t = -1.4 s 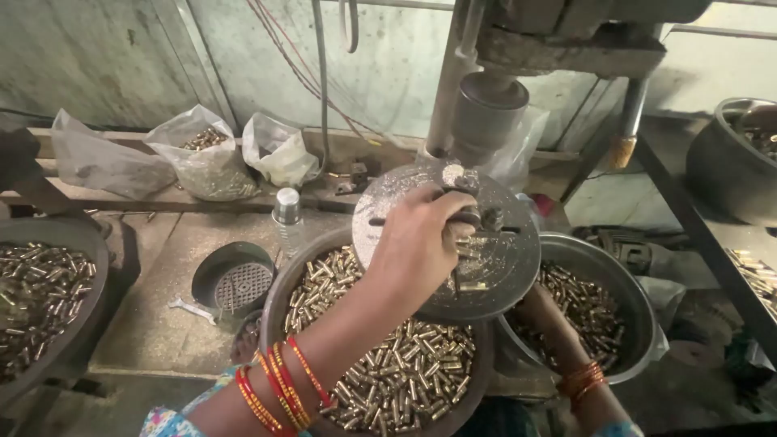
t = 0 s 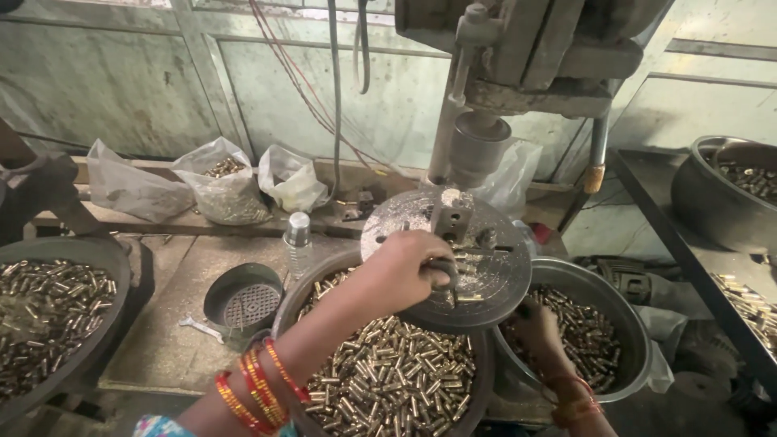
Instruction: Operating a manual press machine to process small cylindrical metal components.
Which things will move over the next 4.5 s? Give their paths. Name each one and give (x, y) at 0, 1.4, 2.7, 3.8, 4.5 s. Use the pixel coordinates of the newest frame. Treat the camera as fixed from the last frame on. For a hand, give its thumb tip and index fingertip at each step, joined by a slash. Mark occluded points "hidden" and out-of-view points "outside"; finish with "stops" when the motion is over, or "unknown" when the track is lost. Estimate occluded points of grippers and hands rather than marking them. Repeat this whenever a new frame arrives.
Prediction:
dark metal holder with round disc head: (442, 267) (454, 236) (457, 237) (433, 241) (440, 236)
small brass cylinder: hidden hidden hidden (537, 257) (450, 219)
left hand: (445, 282)/(448, 269) (449, 241)/(455, 218) (440, 236)/(446, 203) (438, 254)/(447, 233) (440, 246)/(448, 222)
right hand: (514, 316)/(510, 304) (487, 251)/(484, 233) (565, 162)/(559, 143) (546, 265)/(548, 248) (480, 240)/(487, 216)

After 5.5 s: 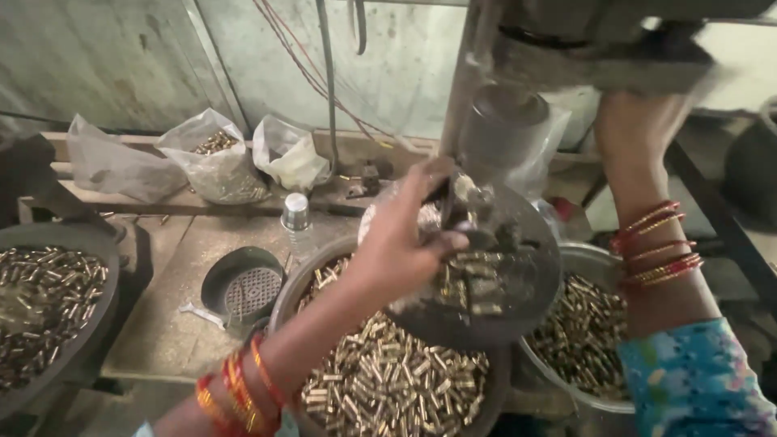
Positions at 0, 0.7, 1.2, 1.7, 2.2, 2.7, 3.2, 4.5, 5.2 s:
dark metal holder with round disc head: (471, 239) (467, 239) (476, 241) (436, 257) (473, 254) (463, 244) (472, 238) (474, 226) (468, 234)
small brass cylinder: hidden hidden hidden hidden (504, 255) (479, 226) (474, 211) hidden hidden
left hand: (466, 239)/(452, 164) (443, 232)/(452, 191) (470, 249)/(487, 222) (444, 277)/(446, 258) (472, 262)/(493, 239) (465, 263)/(474, 234) (464, 238)/(441, 181) (451, 225)/(467, 200) (475, 244)/(485, 229)
right hand: (619, 88)/(621, 77) (602, 139)/(597, 122) (522, 291)/(520, 285) (575, 286)/(571, 270) (520, 263)/(519, 246) (512, 249)/(514, 221) (518, 258)/(511, 238) (575, 182)/(569, 165) (522, 273)/(507, 269)

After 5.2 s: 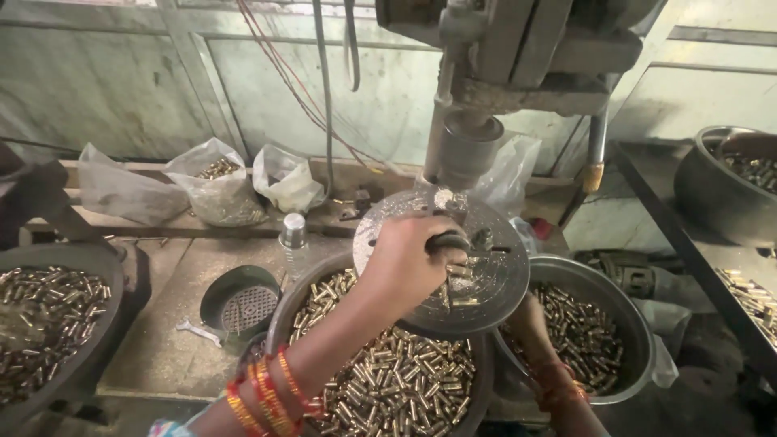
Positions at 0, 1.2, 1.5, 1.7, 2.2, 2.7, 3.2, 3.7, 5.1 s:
left hand: (457, 251)/(464, 238) (437, 251)/(443, 223) (445, 258)/(453, 235) (431, 255)/(444, 233) (449, 245)/(435, 180) (448, 242)/(439, 181) (445, 231)/(429, 179) (445, 240)/(461, 221) (457, 259)/(473, 242)
right hand: (506, 289)/(492, 286) (486, 249)/(492, 228) (497, 257)/(494, 238) (498, 257)/(493, 240) (499, 256)/(497, 235) (570, 95)/(576, 78) (562, 111)/(546, 98) (510, 296)/(513, 294) (516, 261)/(517, 247)

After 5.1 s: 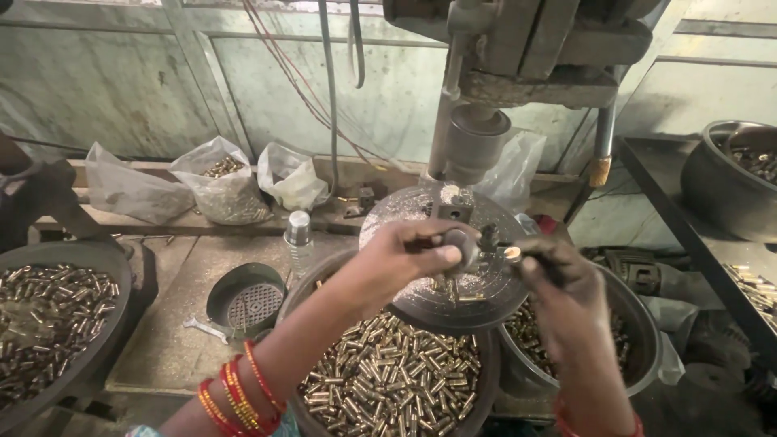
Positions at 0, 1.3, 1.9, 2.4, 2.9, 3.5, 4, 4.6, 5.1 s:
dark metal holder with round disc head: (458, 249) (461, 237) (452, 235) (455, 239) (459, 234) (456, 255) (435, 237) (450, 249) (448, 238)
small brass cylinder: hidden hidden hidden hidden hidden hidden (543, 239) (477, 252) (453, 219)
left hand: (460, 259)/(477, 241) (449, 240)/(458, 219) (436, 237)/(438, 181) (442, 233)/(422, 182) (457, 243)/(465, 220) (468, 267)/(472, 253) (435, 241)/(444, 223) (448, 254)/(454, 242) (443, 247)/(448, 226)
right hand: (520, 260)/(520, 246) (489, 256)/(484, 238) (573, 132)/(579, 119) (568, 111)/(569, 94) (514, 335)/(509, 321) (517, 324)/(506, 314) (554, 247)/(556, 231) (483, 251)/(480, 238) (492, 248)/(486, 233)

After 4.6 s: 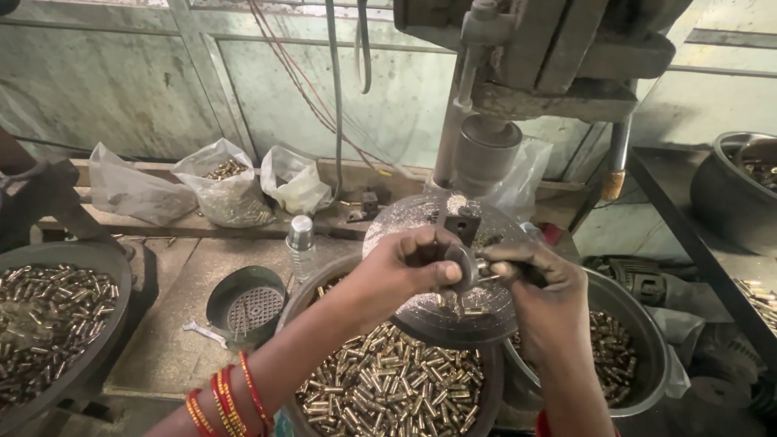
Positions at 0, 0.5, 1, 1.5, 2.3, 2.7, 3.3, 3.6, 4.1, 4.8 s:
dark metal holder with round disc head: (459, 266) (456, 253) (469, 247) (468, 251) (465, 250) (466, 252) (457, 256) (454, 256) (450, 257) (465, 260)
small brass cylinder: (486, 268) (462, 234) (468, 229) (468, 233) hidden hidden hidden hidden hidden hidden
small brass cylinder: hidden hidden hidden hidden hidden hidden hidden hidden (560, 284) (493, 261)
left hand: (457, 271)/(463, 258) (451, 262)/(457, 241) (455, 245)/(432, 178) (458, 254)/(453, 189) (463, 259)/(471, 234) (472, 262)/(475, 240) (466, 268)/(472, 245) (464, 269)/(468, 250) (460, 273)/(465, 245) (459, 259)/(482, 250)
right hand: (492, 267)/(489, 254) (501, 265)/(495, 249) (552, 246)/(572, 245) (583, 123)/(592, 112) (529, 363)/(525, 345) (526, 344)/(513, 337) (538, 337)/(531, 329) (558, 327)/(560, 312) (570, 292)/(570, 280) (510, 268)/(514, 255)

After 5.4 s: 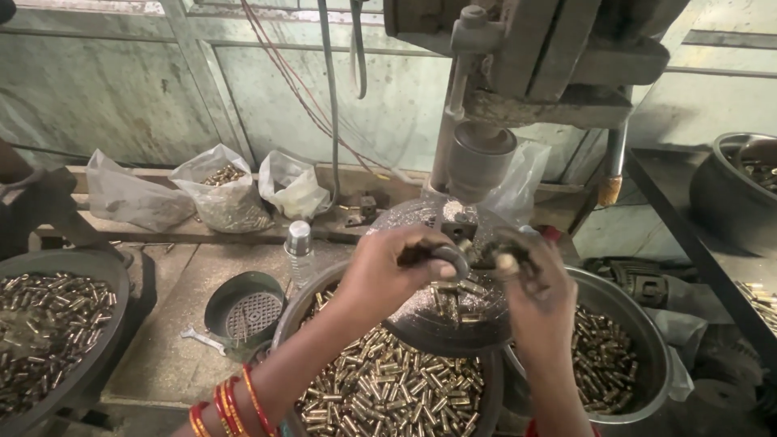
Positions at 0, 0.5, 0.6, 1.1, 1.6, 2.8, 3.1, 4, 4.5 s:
small brass cylinder: hidden hidden hidden hidden hidden hidden (536, 269) (454, 234) (458, 231)
left hand: (450, 273)/(453, 251) (452, 259)/(461, 236) (438, 256)/(439, 196) (450, 255)/(441, 189) (429, 251)/(435, 197) (443, 277)/(449, 258) (448, 266)/(459, 240) (441, 268)/(452, 237) (444, 252)/(443, 206)
right hand: (499, 257)/(503, 240) (503, 273)/(498, 253) (527, 269)/(535, 248) (583, 109)/(596, 90) (581, 131)/(585, 113) (542, 319)/(542, 303) (554, 273)/(559, 257) (488, 252)/(489, 233) (504, 268)/(496, 250)

